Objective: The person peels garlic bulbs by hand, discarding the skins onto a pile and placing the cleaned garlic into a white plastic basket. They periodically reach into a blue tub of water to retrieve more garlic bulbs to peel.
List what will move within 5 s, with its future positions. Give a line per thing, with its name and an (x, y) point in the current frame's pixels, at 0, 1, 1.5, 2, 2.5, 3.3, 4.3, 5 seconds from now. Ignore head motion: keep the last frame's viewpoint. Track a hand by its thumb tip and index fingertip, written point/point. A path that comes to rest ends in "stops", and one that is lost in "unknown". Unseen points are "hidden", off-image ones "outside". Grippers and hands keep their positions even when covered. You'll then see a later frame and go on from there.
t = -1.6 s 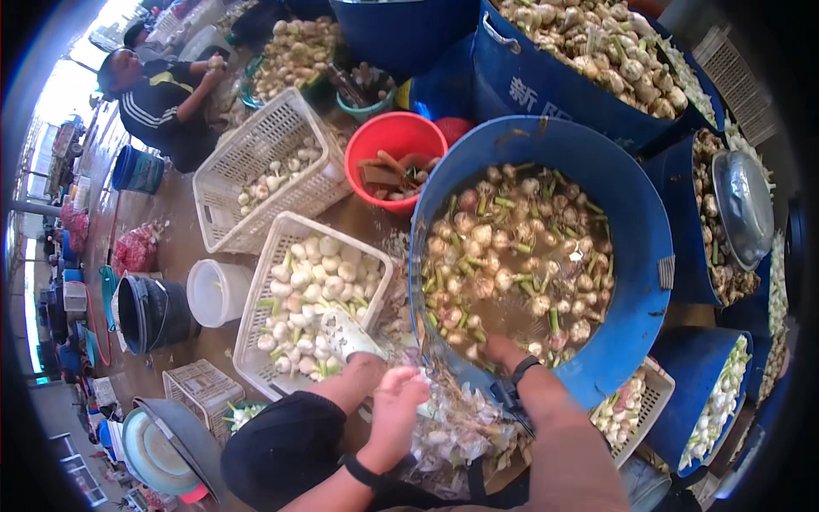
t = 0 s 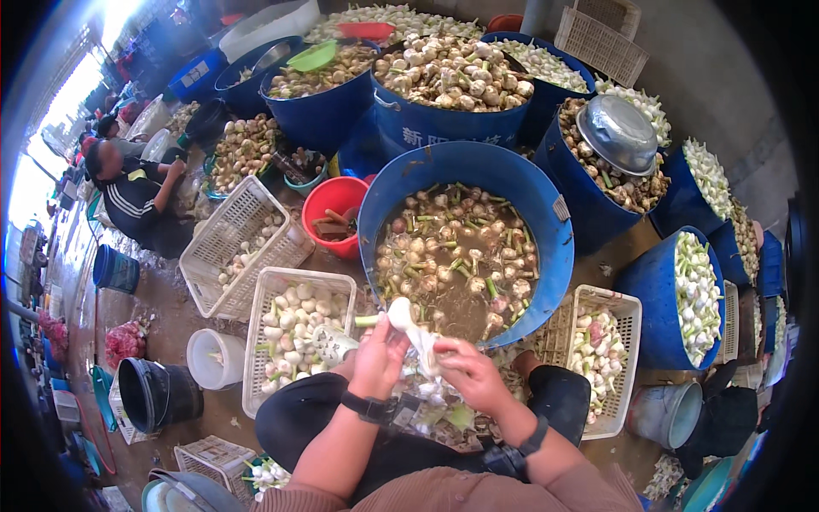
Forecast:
garlic bulb with green stem: hidden hidden (405, 310) (427, 302) (462, 321) (424, 301) (379, 321) (484, 324)
left hand: (386, 318)/(393, 312) (412, 319)/(407, 317) (397, 304)/(404, 304) (410, 294)/(432, 301) (461, 328)/(464, 307) (425, 317)/(422, 310) (367, 310)/(377, 312) (366, 303)/(388, 298)
right hand: (456, 357)/(446, 349) (451, 325)/(455, 314) (412, 318)/(412, 293) (439, 311)/(432, 315) (466, 309)/(459, 313) (438, 317)/(441, 321) (418, 371)/(423, 372) (516, 285)/(468, 291)

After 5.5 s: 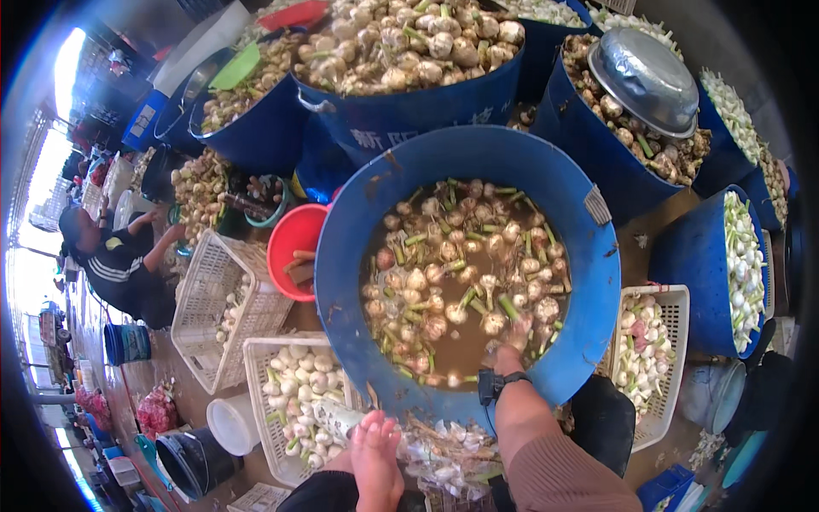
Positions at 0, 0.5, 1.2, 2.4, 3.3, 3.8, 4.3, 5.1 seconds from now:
garlic bulb with green stem: hidden (384, 429) (413, 425) (362, 447) (273, 441) hidden hidden hidden
garlic bulb with green stem: hidden hidden hidden hidden hidden (432, 383) (380, 438) (391, 449)
left hand: (370, 427)/(370, 414) (376, 417)/(379, 411) (400, 467)/(406, 451) (333, 438)/(351, 447) (261, 462)/(278, 455) (344, 432)/(348, 426) (396, 430)/(387, 417) (379, 467)/(370, 451)
right hand: (497, 349)/(502, 343) (399, 452)/(411, 450) (425, 419)/(419, 428) (400, 454)/(408, 448) (425, 384)/(420, 377) (424, 374)/(425, 367) (412, 456)/(403, 450) (427, 445)/(415, 441)

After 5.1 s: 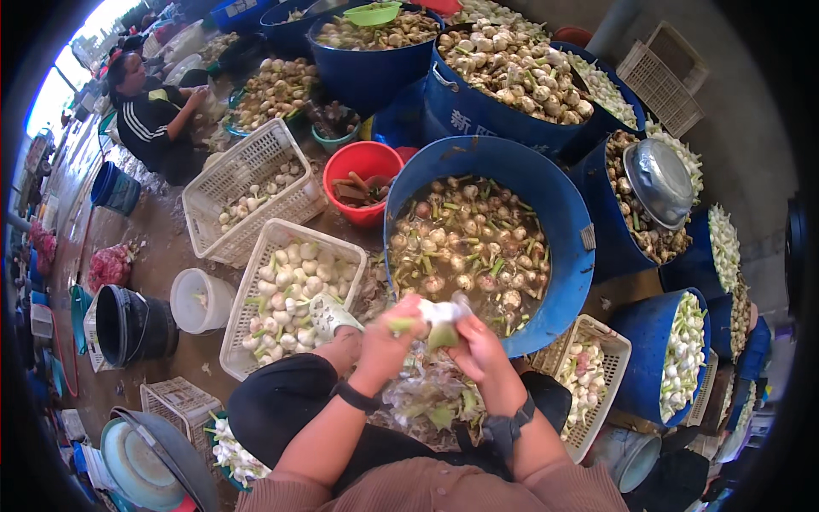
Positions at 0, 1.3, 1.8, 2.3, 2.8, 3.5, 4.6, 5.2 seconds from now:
garlic bulb with green stem: (429, 315) (389, 314) hidden hidden hidden hidden hidden hidden
garlic bulb with green stem: hidden (441, 286) (441, 286) (421, 301) (414, 317) (441, 321) (410, 313) (624, 413)
left hand: (416, 325)/(421, 304) (369, 302)/(379, 308) (307, 313)/(319, 314) (403, 307)/(409, 310) (418, 311)/(421, 309) (429, 336)/(438, 317) (398, 310)/(404, 308) (408, 306)/(403, 294)
right hand: (455, 323)/(442, 321) (439, 347)/(448, 356) (443, 293)/(445, 292) (419, 294)/(419, 283) (423, 334)/(434, 337) (448, 310)/(436, 314) (467, 371)/(470, 373) (561, 296)/(522, 293)

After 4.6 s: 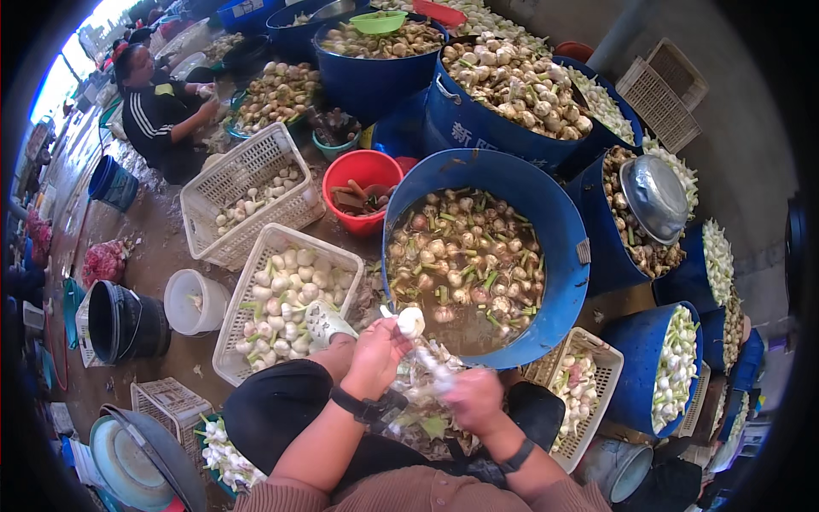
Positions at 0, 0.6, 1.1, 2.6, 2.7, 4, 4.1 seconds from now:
garlic bulb with green stem: (411, 321) (620, 421) hidden hidden hidden hidden hidden
garlic bulb with green stem: hidden hidden (441, 346) (444, 329) (422, 321) (411, 338) (415, 339)
left hand: (399, 318)/(404, 316) (409, 314)/(404, 302) (417, 318)/(410, 314) (426, 338)/(433, 325) (411, 323)/(416, 315) (396, 317)/(385, 338) (401, 318)/(389, 339)
right hand: (467, 379)/(470, 381) (561, 308)/(523, 304) (443, 352)/(445, 344) (464, 346)/(456, 345) (459, 368)/(454, 364) (440, 363)/(436, 350) (440, 352)/(436, 339)

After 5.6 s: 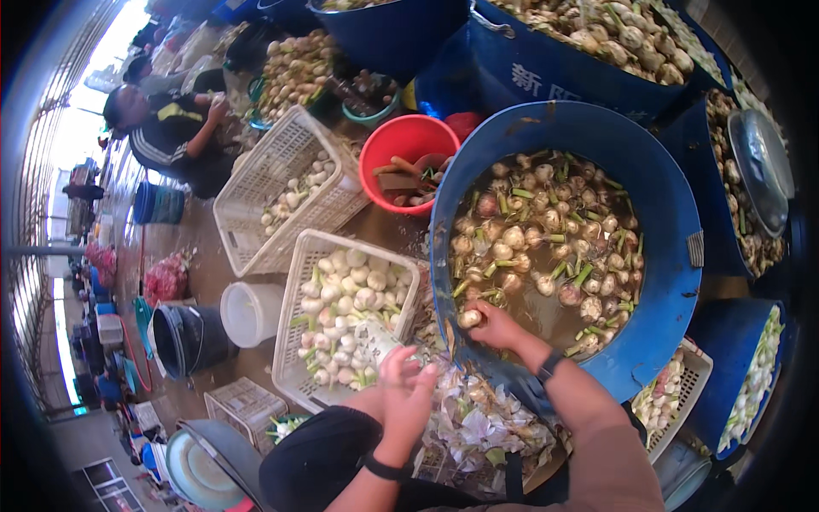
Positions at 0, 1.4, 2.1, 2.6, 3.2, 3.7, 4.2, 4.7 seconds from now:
garlic bulb with green stem: (470, 317) (482, 411) (468, 420) (465, 430) (428, 393) (690, 480) hidden hidden
garlic bulb with green stem: hidden hidden (549, 295) (549, 295) (549, 295) (549, 295) (478, 342) (477, 408)
left hand: (432, 371)/(418, 356) (486, 429)/(500, 401) (461, 420)/(455, 410) (451, 399)/(447, 405) (419, 378)/(426, 392) (416, 383)/(431, 375) (456, 360)/(458, 353) (471, 396)/(485, 372)
right hand: (470, 335)/(465, 311) (507, 387)/(498, 389) (515, 442)/(516, 424) (486, 460)/(496, 457) (476, 474)/(481, 462) (559, 306)/(552, 289) (492, 351)/(494, 355) (493, 402)/(477, 413)

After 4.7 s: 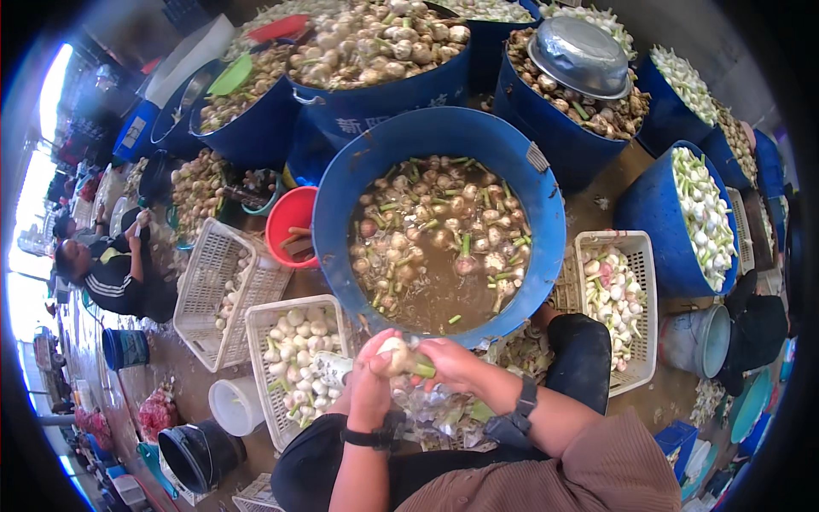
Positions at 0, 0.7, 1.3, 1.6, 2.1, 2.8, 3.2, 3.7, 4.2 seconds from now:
garlic bulb with green stem: (395, 356) (379, 353) (370, 366) (369, 361) hidden hidden hidden hidden hidden
garlic bulb with green stem: hidden hidden hidden hidden hidden (399, 331) (398, 328) (401, 359) (410, 351)
left hand: (380, 345)/(390, 329) (374, 358)/(371, 345) (351, 355)/(354, 356) (339, 357)/(356, 354) (341, 348)/(323, 348) (409, 330)/(400, 322) (401, 340)/(396, 312) (420, 374)/(409, 334) (402, 359)/(395, 354)
right hand: (410, 350)/(405, 365) (422, 388)/(420, 388) (436, 408)/(438, 397) (388, 382)/(399, 369) (477, 275)/(474, 265) (418, 350)/(432, 341) (430, 349)/(432, 345) (428, 357)/(420, 349) (452, 366)/(442, 362)

